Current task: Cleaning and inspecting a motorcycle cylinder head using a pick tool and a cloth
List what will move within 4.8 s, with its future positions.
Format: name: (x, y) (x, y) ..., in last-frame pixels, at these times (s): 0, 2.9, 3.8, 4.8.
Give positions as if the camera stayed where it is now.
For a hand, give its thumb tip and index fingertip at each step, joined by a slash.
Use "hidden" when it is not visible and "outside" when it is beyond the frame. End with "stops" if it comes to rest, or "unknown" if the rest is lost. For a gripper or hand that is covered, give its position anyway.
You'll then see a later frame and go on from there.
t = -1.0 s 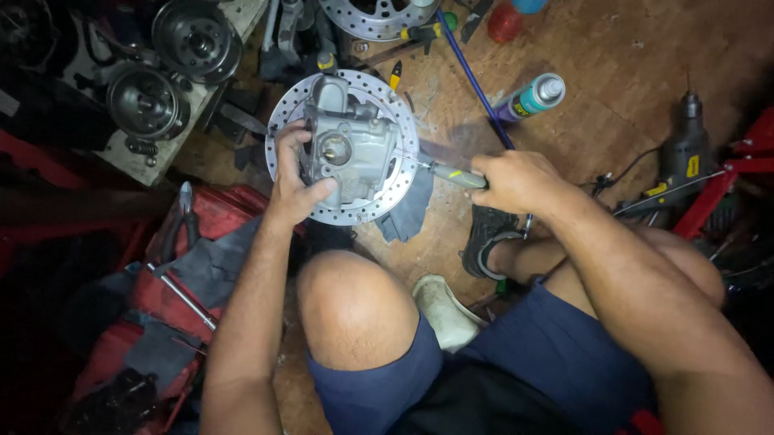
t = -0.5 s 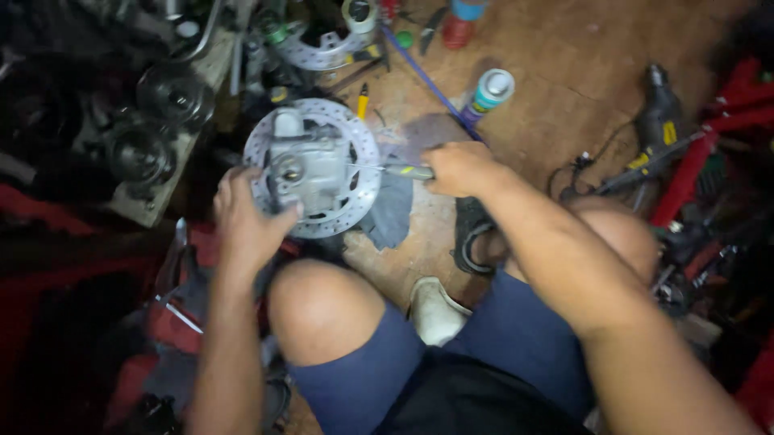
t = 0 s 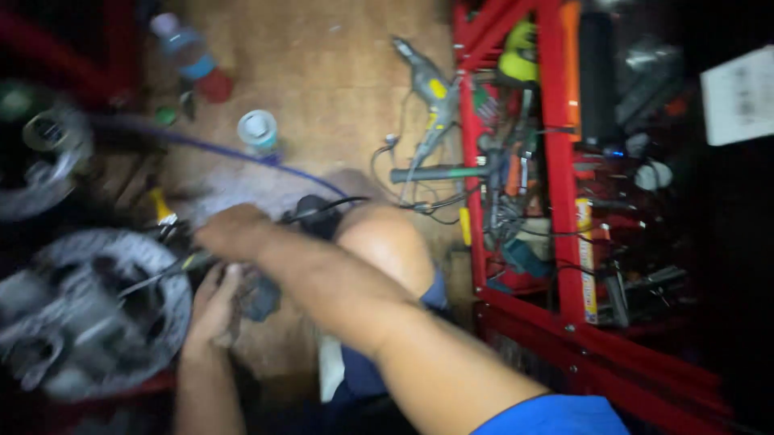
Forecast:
silver motorcycle cylinder head: (66, 332) (66, 332) (59, 331) outside
slim gray and yellow rotary tool: (193, 260) (238, 246) (204, 274) (187, 271)
left hand: (235, 266)/(240, 258) (227, 239)/(231, 237) (144, 274)/(183, 257) (78, 314)/(112, 307)

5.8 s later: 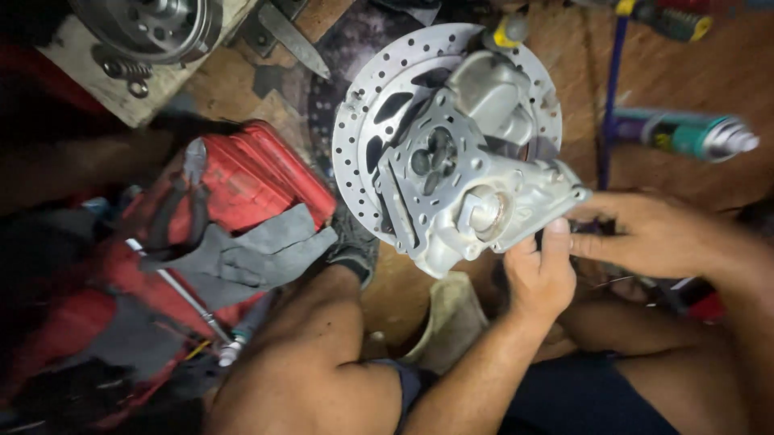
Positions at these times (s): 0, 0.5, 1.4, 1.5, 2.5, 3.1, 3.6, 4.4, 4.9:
silver motorcycle cylinder head: (474, 187) (479, 191) (482, 197) (482, 197) (478, 195) (470, 178) (504, 223) (479, 204) (477, 214)
slim gray and yellow rotary tool: (593, 226) (578, 224) (578, 229) (577, 229) (584, 230) (582, 234) hidden hidden hidden
left hand: (555, 223)/(548, 192) (545, 219)/(553, 198) (557, 220)/(563, 201) (557, 220)/(567, 208) (555, 222)/(564, 207) (552, 223)/(543, 198) (602, 272)/(619, 248) (579, 236)/(605, 196) (577, 231)/(610, 202)
right hand: (567, 240)/(555, 219) (558, 238)/(544, 218) (555, 239)/(538, 226) (556, 241)/(538, 222) (559, 242)/(548, 233) (565, 241)/(538, 217) (559, 245)/(537, 217) (612, 293)/(573, 245) (578, 261)/(553, 216)

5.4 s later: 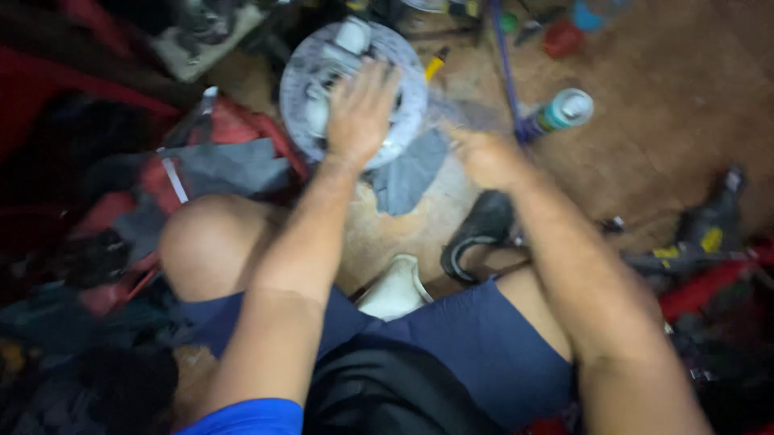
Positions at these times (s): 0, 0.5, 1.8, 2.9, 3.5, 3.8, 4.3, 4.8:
silver motorcycle cylinder head: (331, 94) (334, 89) (363, 94) (351, 92) stops
gray cleaning cloth: (230, 169) (230, 169) (230, 169) (230, 169) (231, 166) (160, 97) (306, 183) (308, 180)
small metal engine valve: hidden hidden (309, 62) (322, 56) (331, 109) (334, 145) (304, 186) (300, 178)
left hand: (385, 103)/(399, 71) (395, 110)/(402, 73) (314, 74)/(314, 42) (298, 72)/(301, 57) (194, 173)/(196, 167) (82, 75)/(160, 78) (286, 189)/(297, 153) (282, 171)/(294, 135)
right hand: (454, 153)/(437, 127) (505, 167)/(505, 155) (377, 79)/(363, 84) (340, 84)/(348, 75) (321, 114)/(325, 104) (313, 139)/(311, 131) (317, 174)/(326, 184) (339, 175)/(321, 174)

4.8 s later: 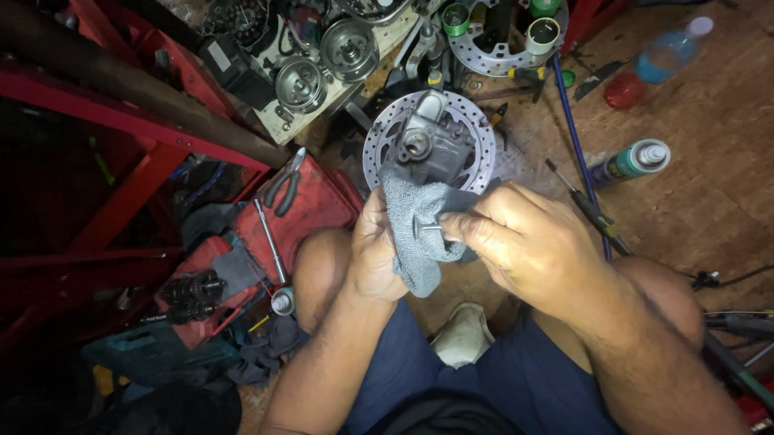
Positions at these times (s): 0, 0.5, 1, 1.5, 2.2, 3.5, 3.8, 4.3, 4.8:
gray cleaning cloth: (418, 227) (424, 229) (424, 231) (405, 222) (432, 230) (414, 204) (400, 211) stops
small metal engine valve: (429, 226) (431, 233) (431, 235) (436, 251) (431, 222) (430, 217) (426, 224) (419, 237) (417, 229)
left hand: (405, 220)/(412, 187) (410, 221)/(413, 196) (407, 225)/(412, 197) (385, 215)/(435, 188) (387, 196)/(405, 181) (426, 224)/(423, 219) (418, 225)/(413, 215) (420, 216)/(420, 209) (412, 208)/(417, 216)
right hand: (466, 223)/(449, 222) (472, 244)/(453, 226) (483, 231)/(462, 239) (462, 261)/(460, 251) (464, 239)/(457, 231) (444, 243)/(463, 244) (420, 250)/(426, 256) (418, 253)/(422, 252) (421, 243)/(421, 248)

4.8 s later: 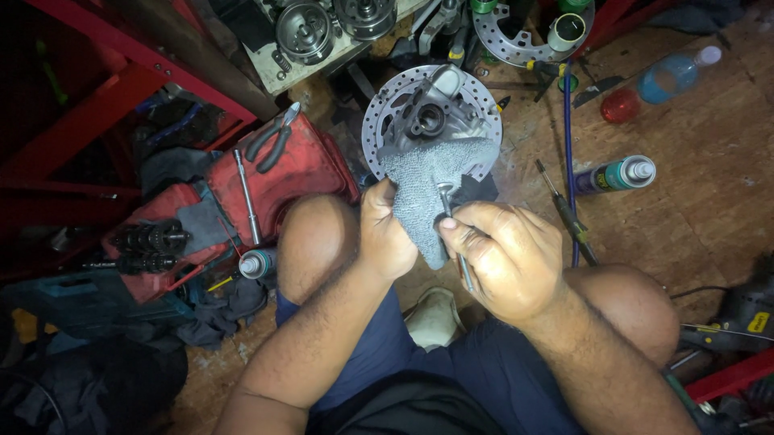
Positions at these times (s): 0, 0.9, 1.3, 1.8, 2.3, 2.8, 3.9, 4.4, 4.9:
silver motorcycle cylinder head: (438, 117) (438, 117) (438, 117) (438, 117) (438, 117) (437, 133) (442, 129) (449, 124) (449, 124)
gray cleaning cloth: (426, 187) (421, 181) (419, 180) (389, 175) (352, 125) (406, 159) (405, 118) (419, 85) (453, 99)
small metal engine valve: (446, 205) (441, 197) (433, 197) (432, 204) (497, 100) hidden hidden (505, 135) (509, 125)
left hand: (435, 184)/(437, 193) (421, 183)/(430, 189) (414, 183)/(420, 195) (384, 166)/(392, 173) (340, 131)/(344, 134) (400, 149)/(399, 149) (414, 155)/(400, 118) (436, 116)/(416, 105) (446, 121)/(453, 98)
right hand: (451, 220)/(446, 227) (449, 225)/(448, 217) (439, 234)/(438, 217) (434, 225)/(444, 227) (487, 101)/(484, 101) (457, 107)/(467, 127) (484, 131)/(481, 129) (504, 139)/(500, 132) (499, 118)/(503, 102)

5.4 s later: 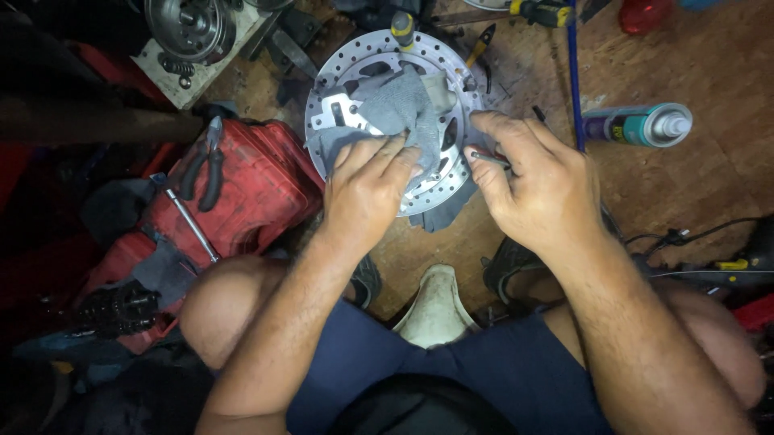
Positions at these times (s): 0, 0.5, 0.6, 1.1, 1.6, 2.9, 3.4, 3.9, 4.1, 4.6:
gray cleaning cloth: (397, 115) (360, 116) (328, 110) (394, 64) (355, 86) (365, 101) (367, 103) (365, 99) (359, 102) (369, 104)
small metal engine valve: (489, 158) (504, 153) (499, 148) (445, 165) (406, 177) hidden (404, 159) (411, 151) (397, 154) (425, 135)
left hand: (425, 167)/(416, 152) (345, 114)/(342, 102) (300, 102)/(291, 89) (342, 99)/(325, 91) (388, 215)/(355, 102) (393, 212)/(354, 103) (394, 209)/(351, 103) (392, 211)/(348, 103) (390, 213)/(347, 103) (391, 216)/(355, 103)
right hand: (478, 149)/(477, 118) (481, 150)/(483, 115) (467, 147)/(475, 123) (464, 98)/(489, 91) (416, 169)/(395, 161) (414, 158)/(418, 150) (410, 160)/(408, 149) (410, 153)/(417, 155) (403, 156)/(418, 155) (412, 144)/(413, 128)

